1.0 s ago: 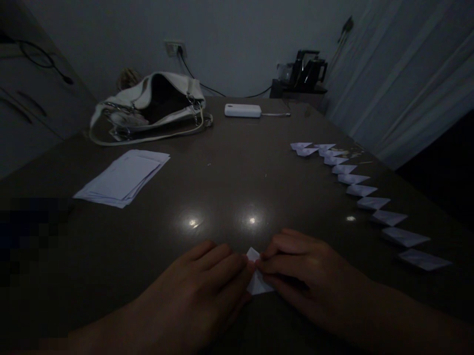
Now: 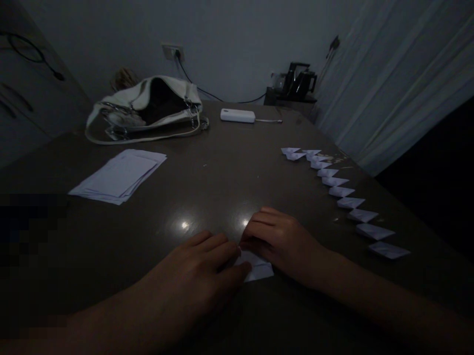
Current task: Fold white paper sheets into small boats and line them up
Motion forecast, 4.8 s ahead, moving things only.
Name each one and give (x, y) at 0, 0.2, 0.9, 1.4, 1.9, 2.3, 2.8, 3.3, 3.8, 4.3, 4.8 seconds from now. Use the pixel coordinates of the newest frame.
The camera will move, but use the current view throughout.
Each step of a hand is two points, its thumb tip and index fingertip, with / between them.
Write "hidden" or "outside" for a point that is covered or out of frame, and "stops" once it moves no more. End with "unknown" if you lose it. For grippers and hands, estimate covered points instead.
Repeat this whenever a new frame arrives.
left hand: (242, 279)/(251, 273) (243, 277)/(250, 273) (243, 275)/(248, 276) (243, 277)/(247, 276) (241, 277)/(248, 276) (243, 279)/(248, 277) (241, 285)/(241, 275) (238, 282)/(236, 277) (241, 266)/(240, 270) (237, 257)/(241, 263) (233, 290)/(239, 290)
right hand: (243, 241)/(246, 244) (244, 239)/(245, 240) (258, 246)/(263, 248) (263, 256)/(265, 254) (249, 244)/(251, 247) (267, 259)/(270, 263) (264, 285)/(262, 273) (263, 277)/(258, 273) (253, 266)/(255, 266) (256, 256)/(253, 260) (272, 273)/(268, 276)

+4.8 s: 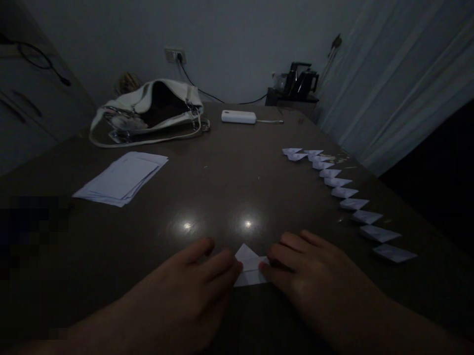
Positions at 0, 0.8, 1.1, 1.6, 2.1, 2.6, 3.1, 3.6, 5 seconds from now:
folded white paper: (248, 268) (246, 268) (247, 267) (247, 255) (248, 269) (248, 272) (248, 262) (247, 257) (243, 282)
left hand: (233, 294)/(239, 293) (225, 300)/(226, 312) (224, 276)/(227, 274) (230, 260)/(231, 263) (231, 269)/(240, 271) (237, 277)/(238, 283) (235, 276)/(239, 274) (235, 264)/(239, 264) (242, 270)/(236, 288)
right hand: (273, 276)/(269, 279) (274, 275)/(271, 278) (279, 270)/(278, 280) (259, 264)/(256, 249) (261, 262)/(255, 269) (259, 283)/(263, 290) (260, 265)/(258, 268) (260, 263)/(251, 261) (248, 264)/(249, 272)

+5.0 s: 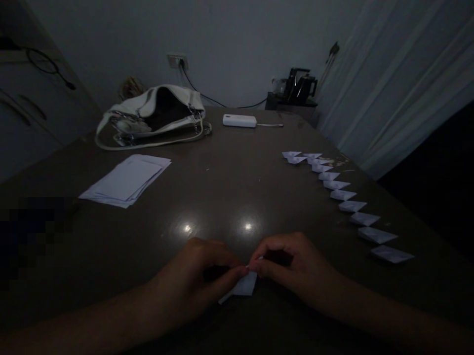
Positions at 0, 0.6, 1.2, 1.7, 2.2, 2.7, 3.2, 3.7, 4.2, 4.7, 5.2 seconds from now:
folded white paper: (244, 282) (244, 288) (260, 264) (246, 286) (247, 249) (247, 237) (240, 224) (249, 237) (249, 246) (252, 232) (248, 240)
left hand: (244, 270)/(238, 288) (248, 275)/(241, 295) (245, 266)/(242, 290) (246, 283)/(237, 296) (239, 249)/(229, 261) (232, 234)/(232, 231) (229, 238)/(224, 235) (234, 252)/(226, 246) (236, 264)/(222, 257) (227, 245)/(222, 241) (232, 252)/(226, 245)
right hand: (249, 265)/(251, 272) (249, 261)/(257, 277) (267, 235)/(278, 254) (247, 267)/(254, 278) (252, 232)/(269, 249) (255, 231)/(265, 240) (270, 218)/(265, 208) (264, 229)/(258, 231) (263, 234)/(260, 236) (271, 225)/(266, 223) (264, 238)/(258, 227)

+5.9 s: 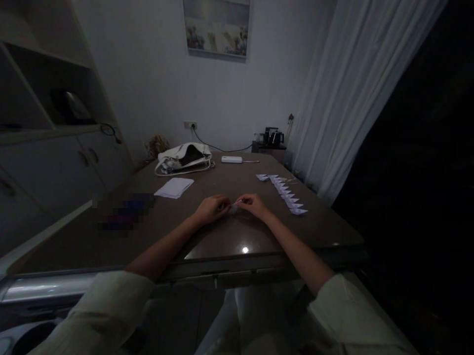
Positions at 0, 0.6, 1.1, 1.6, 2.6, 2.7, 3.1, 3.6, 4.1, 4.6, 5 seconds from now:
left hand: (229, 207)/(228, 208) (232, 208)/(230, 208) (231, 209)/(229, 209) (231, 209)/(230, 209) (233, 202)/(236, 202) stops
right hand: (236, 204)/(236, 204) (234, 205)/(236, 205) (235, 205)/(236, 205) (235, 206)/(235, 205) (238, 198)/(238, 199) (237, 199)/(237, 200) (237, 199)/(237, 200) (235, 203)/(238, 195) (235, 204)/(237, 198) (236, 203)/(237, 197) (238, 202)/(243, 197)

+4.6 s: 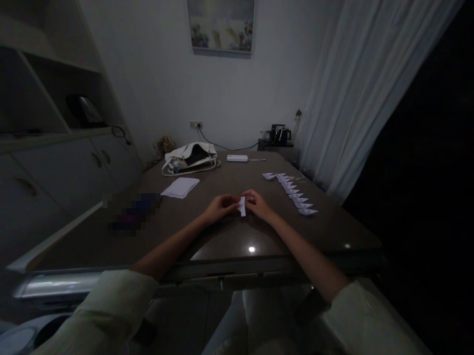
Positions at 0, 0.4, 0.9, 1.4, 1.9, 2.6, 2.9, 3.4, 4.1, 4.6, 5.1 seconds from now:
left hand: (240, 206)/(241, 202) (240, 209)/(242, 202) (241, 212)/(242, 205) (238, 202)/(236, 201) (239, 202)/(236, 206) (240, 208)/(236, 211) (240, 210)/(237, 212) (237, 207)/(234, 210) (234, 204)/(233, 204) (236, 207)/(237, 204) (240, 208)/(239, 206)

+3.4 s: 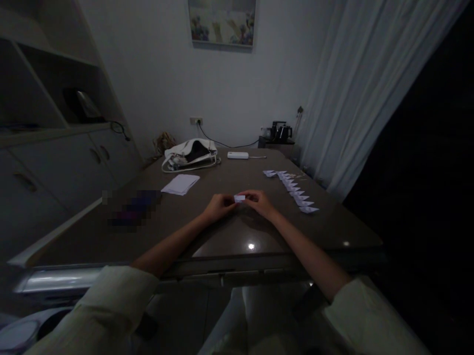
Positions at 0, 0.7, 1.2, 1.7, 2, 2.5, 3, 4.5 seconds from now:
left hand: (238, 204)/(235, 208) (235, 201)/(234, 201) (237, 204)/(238, 201) (241, 206)/(239, 203) (238, 200)/(237, 201) (238, 204)/(236, 205) (240, 201)/(239, 202) (240, 200)/(238, 198)
right hand: (243, 200)/(238, 196) (244, 198)/(240, 198) (243, 196)/(242, 198) (243, 196)/(243, 199) (241, 198)/(242, 201) (240, 200)/(244, 203) (244, 202)/(247, 204) (241, 200)/(242, 200)

